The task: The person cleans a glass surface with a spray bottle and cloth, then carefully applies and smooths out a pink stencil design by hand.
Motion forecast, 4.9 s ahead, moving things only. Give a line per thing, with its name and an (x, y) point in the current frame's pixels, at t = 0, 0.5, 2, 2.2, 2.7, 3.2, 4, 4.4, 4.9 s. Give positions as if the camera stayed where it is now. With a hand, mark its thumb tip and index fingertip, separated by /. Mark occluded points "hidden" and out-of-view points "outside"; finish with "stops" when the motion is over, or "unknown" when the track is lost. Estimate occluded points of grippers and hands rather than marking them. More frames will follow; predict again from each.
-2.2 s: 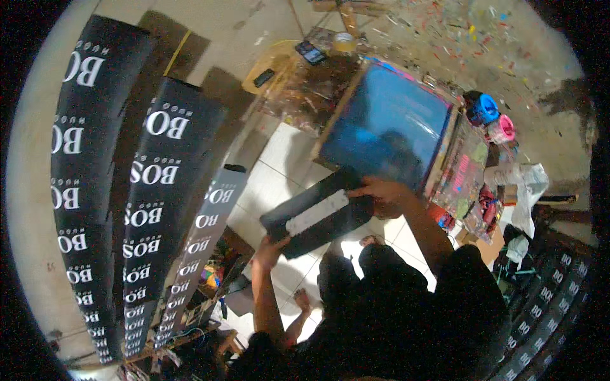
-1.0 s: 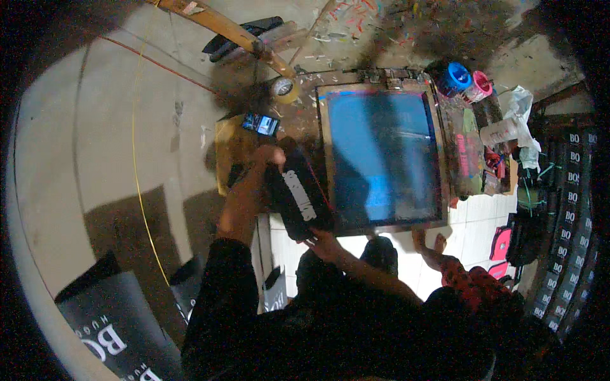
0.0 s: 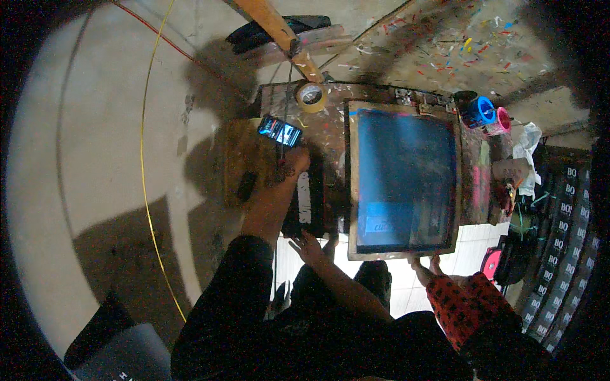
wooden printing frame with blue mesh: (404, 179) (403, 181) (404, 182) (405, 185) (402, 180) (404, 181) (406, 182) (412, 195) (406, 188)
left hand: (306, 159)/(303, 158) (352, 170)/(349, 155) (357, 189)/(346, 163) (355, 192)/(347, 166) (420, 233)/(421, 210) (418, 232)/(417, 208) (421, 231)/(420, 209) (410, 246)/(409, 226) (399, 251)/(397, 237)
right hand: (303, 231)/(298, 229) (321, 254)/(311, 254) (427, 235)/(422, 236) (432, 232)/(427, 233) (420, 225)/(415, 225) (420, 243)/(416, 243) (416, 254)/(413, 253) (427, 256)/(423, 256) (438, 275)/(433, 273)

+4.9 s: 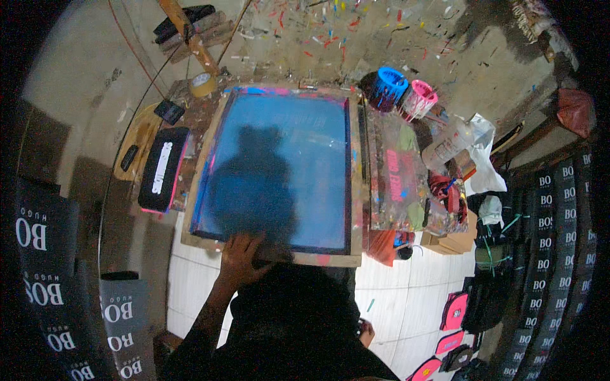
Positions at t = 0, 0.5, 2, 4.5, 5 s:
wooden printing frame with blue mesh: (278, 170) (279, 165) (330, 65) (291, 40) (287, 36)
clear film with pink lettering: (396, 174) (396, 174) (311, 163) (312, 163) (322, 153)
left hand: (272, 261)/(262, 235) (261, 259)/(254, 238) (235, 61)/(202, 7) (185, 31)/(153, 18) (164, 31)/(138, 34)
right hand: (366, 319)/(360, 317) (424, 217)/(425, 212) (290, 216)/(290, 197) (291, 218)/(297, 212) (284, 218)/(290, 204)

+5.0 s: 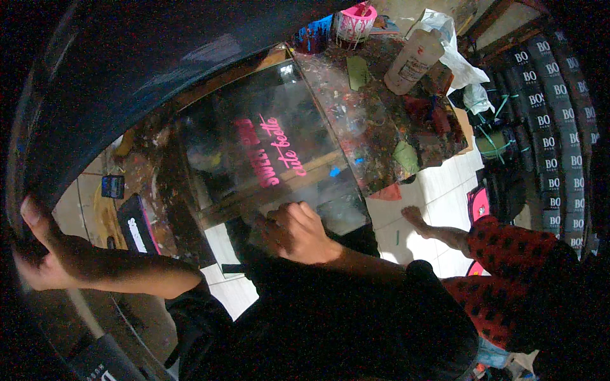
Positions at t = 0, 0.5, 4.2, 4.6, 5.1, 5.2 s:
wooden printing frame with blue mesh: (143, 57) (145, 55) hidden hidden (144, 12) (144, 12)
clear film with pink lettering: (269, 150) (268, 148) (380, 120) stops
right hand: (269, 238)/(266, 224) (262, 235)/(259, 221) (329, 203)/(345, 177) (338, 192)/(351, 170) (422, 149)/(442, 144) (417, 151)/(441, 145)

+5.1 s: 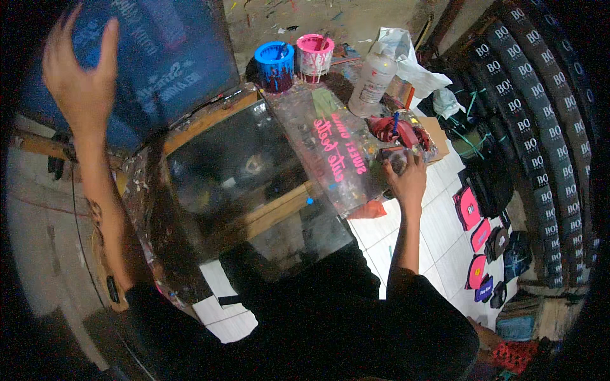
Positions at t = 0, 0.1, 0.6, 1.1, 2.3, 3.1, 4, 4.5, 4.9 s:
clear film with pink lettering: (338, 146) (338, 146) (338, 146) (338, 146) (355, 139) stops
clear plastic bottle: (373, 84) (373, 84) (373, 84) (396, 79) (351, 248) (383, 45) (356, 61) stops
small red cloth: (386, 130) (386, 130) (386, 130) (386, 130) (386, 130) (386, 130) (388, 128) (408, 117) (442, 89)
dark stained rag: hidden hidden hidden hidden hidden hidden (400, 140) (396, 132) (392, 125)
right hand: (387, 163)/(405, 154) (383, 165)/(405, 154) (391, 129)/(411, 117) (387, 77)/(407, 69) (329, 241)/(333, 220) (373, 43)/(387, 36) (394, 126)/(388, 111) (414, 112)/(411, 106) (468, 83)/(465, 84)

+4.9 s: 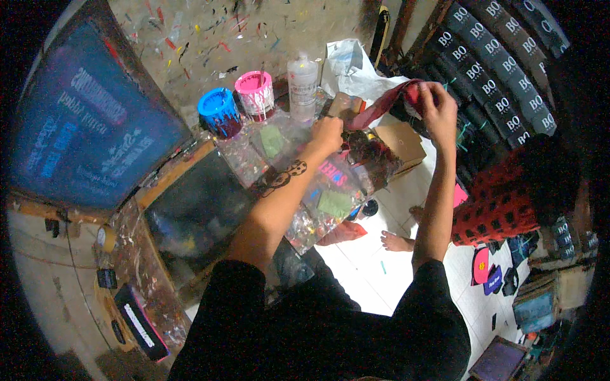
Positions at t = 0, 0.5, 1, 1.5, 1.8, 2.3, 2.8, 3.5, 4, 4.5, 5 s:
small red cloth: (386, 101) (374, 114) (412, 127) (281, 229) (285, 237) (275, 229) (281, 230) (245, 217) (228, 246) (245, 288) (210, 264)
dark stained rag: (357, 145) (359, 144) (342, 116) (345, 143) stops
left hand: (341, 134)/(340, 128) (375, 107)/(375, 101) (337, 112)/(339, 93) (192, 245)/(181, 230) (171, 296)/(161, 289) (177, 292)/(160, 283) (179, 290)/(160, 282) (180, 288)/(161, 283) (179, 288)/(159, 283) (178, 284)/(158, 278) (181, 284)/(161, 276)
right hand: (421, 84)/(420, 85) (389, 74)/(392, 92) (430, 102)/(419, 105) (279, 234)/(275, 220) (276, 267)/(279, 235) (260, 261)/(263, 229) (269, 263)/(277, 229) (236, 253)/(241, 219) (227, 277)/(221, 245) (240, 325)/(217, 307) (208, 294)/(197, 269)

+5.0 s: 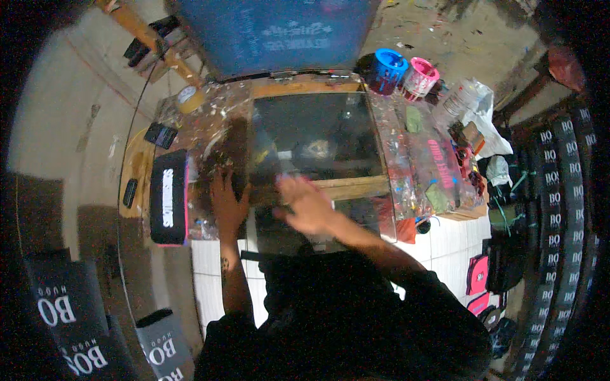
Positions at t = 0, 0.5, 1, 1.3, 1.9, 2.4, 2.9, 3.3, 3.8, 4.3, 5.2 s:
small red cloth: (292, 184) (339, 223) (392, 213) (471, 235) (451, 185) (450, 191) (449, 185) (448, 188) (448, 193) (451, 185) (451, 187)
left hand: (249, 185)/(231, 167) (244, 186)/(228, 167) (379, 183)/(377, 164) (434, 215)/(439, 218) (441, 184)/(442, 172) (439, 185)/(441, 176) (437, 185)/(439, 174) (435, 185)/(437, 176) (435, 186)/(438, 177) stops
right hand: (280, 210)/(283, 180) (319, 238)/(316, 211) (395, 223)/(391, 205) (476, 231)/(472, 221) (450, 195)/(451, 179) (447, 202)/(447, 187) (445, 197)/(445, 182) (444, 196)/(446, 184) (444, 198)/(446, 188) (446, 190)/(448, 181) (448, 186)/(450, 181)

